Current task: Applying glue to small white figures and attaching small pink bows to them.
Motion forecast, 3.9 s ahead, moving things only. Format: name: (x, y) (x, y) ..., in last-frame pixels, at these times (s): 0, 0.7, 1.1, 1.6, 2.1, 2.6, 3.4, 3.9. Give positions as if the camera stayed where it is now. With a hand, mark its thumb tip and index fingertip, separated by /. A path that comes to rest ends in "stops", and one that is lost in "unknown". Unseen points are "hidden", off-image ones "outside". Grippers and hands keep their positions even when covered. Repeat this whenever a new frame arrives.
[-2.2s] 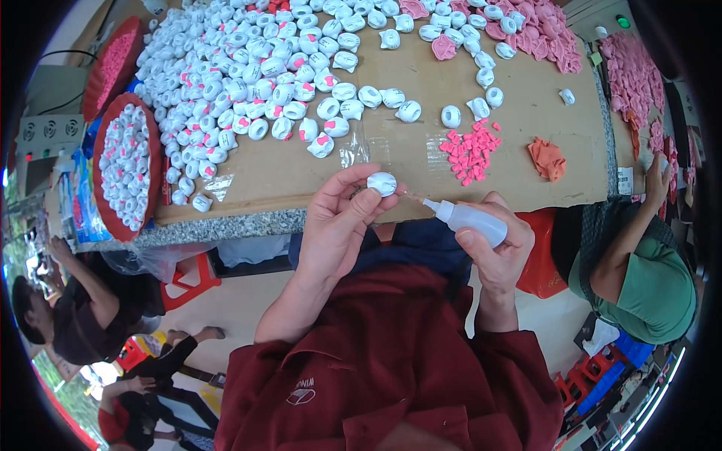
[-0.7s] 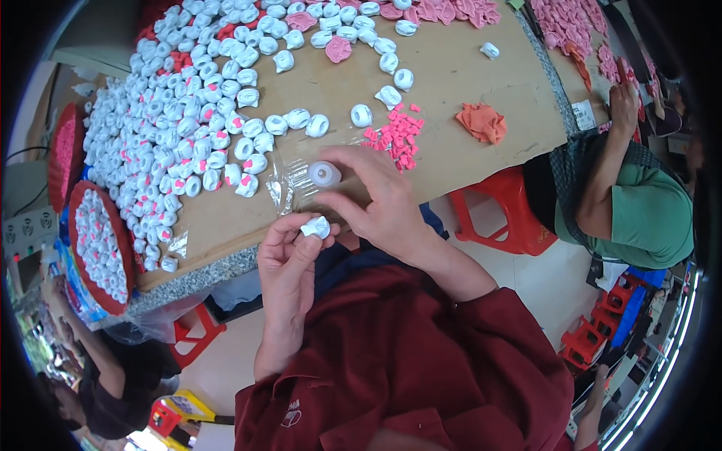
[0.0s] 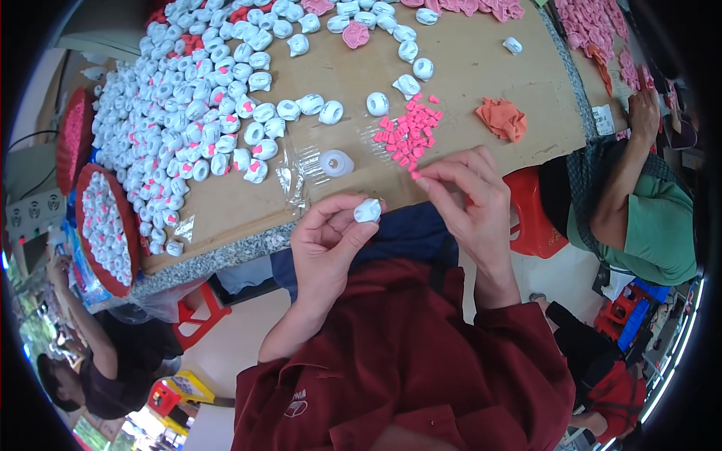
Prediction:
translucent glue bottle: (335, 163) (335, 163) (335, 163) (335, 163) (409, 181) (419, 209) (415, 207) (348, 163)
small white figure: (367, 211) (371, 220) (365, 220) (280, 176) (263, 184) (247, 191) stops
small white figure: (274, 127) (274, 127) (274, 127) (274, 127) (271, 142) (316, 194) (319, 192) (316, 210)
small pink bow: (415, 175) (387, 206) (372, 224) (287, 174) (266, 179) (246, 183) stops
left hand: (369, 226)/(358, 199) (373, 235)/(367, 210) (371, 233)/(366, 205) (295, 182)/(279, 167) (278, 148)/(268, 126) (320, 210)/(309, 177) (322, 207)/(312, 177) (320, 225)/(306, 195)
right hand: (427, 182)/(429, 172) (387, 217)/(395, 204) (382, 224)/(386, 211) (351, 183)/(355, 150) (391, 202)/(407, 156) (402, 229)/(407, 193) (400, 225)/(403, 193) (356, 177)/(352, 144)

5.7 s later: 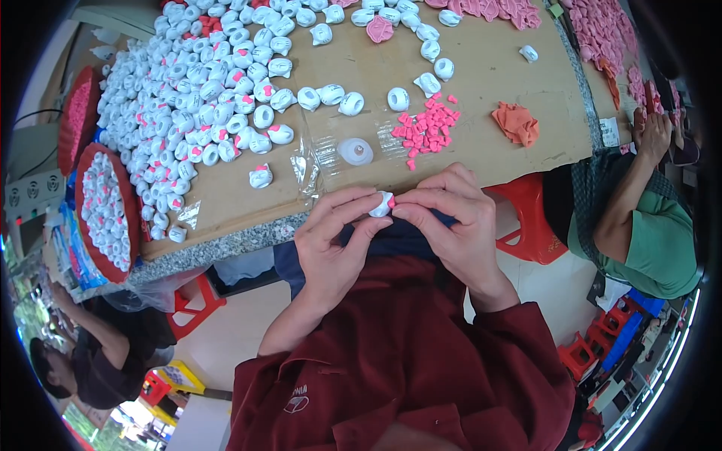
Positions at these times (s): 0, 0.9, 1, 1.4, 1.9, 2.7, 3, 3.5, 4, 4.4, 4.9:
translucent glue bottle: (355, 151) (366, 151) (398, 152) (463, 193) (443, 196) (451, 195) (413, 163) (360, 148) stops
small white figure: (381, 204) (335, 150) (330, 144) (310, 122) stops
small white figure: (351, 104) (351, 104) (350, 112) (347, 149) (345, 171) (341, 170) (333, 180) (343, 195) (363, 197) (378, 202) (370, 205)
small pink bow: (411, 165) (411, 165) (411, 165) (411, 165) (411, 165) (411, 165) (411, 165) (411, 165) (403, 176) (387, 206) (380, 207)
left hand: (381, 220)/(378, 198) (340, 128)/(340, 97) (356, 123)/(357, 92) (330, 158)/(341, 132) (330, 180)/(333, 154) (327, 182)/(327, 153) (323, 194)/(322, 160) (331, 206)/(331, 176) (356, 207)/(353, 180) (371, 210)/(371, 186) (366, 214)/(366, 196)
right hand: (404, 212)/(408, 198) (372, 171)/(379, 141) (393, 169)/(404, 138) (442, 210)/(457, 163) (421, 213)/(430, 179) (428, 211)/(436, 176) (399, 176)/(408, 139) (436, 158)/(438, 144) (415, 182)/(418, 172) (397, 202)/(401, 189) (387, 206)/(389, 196)

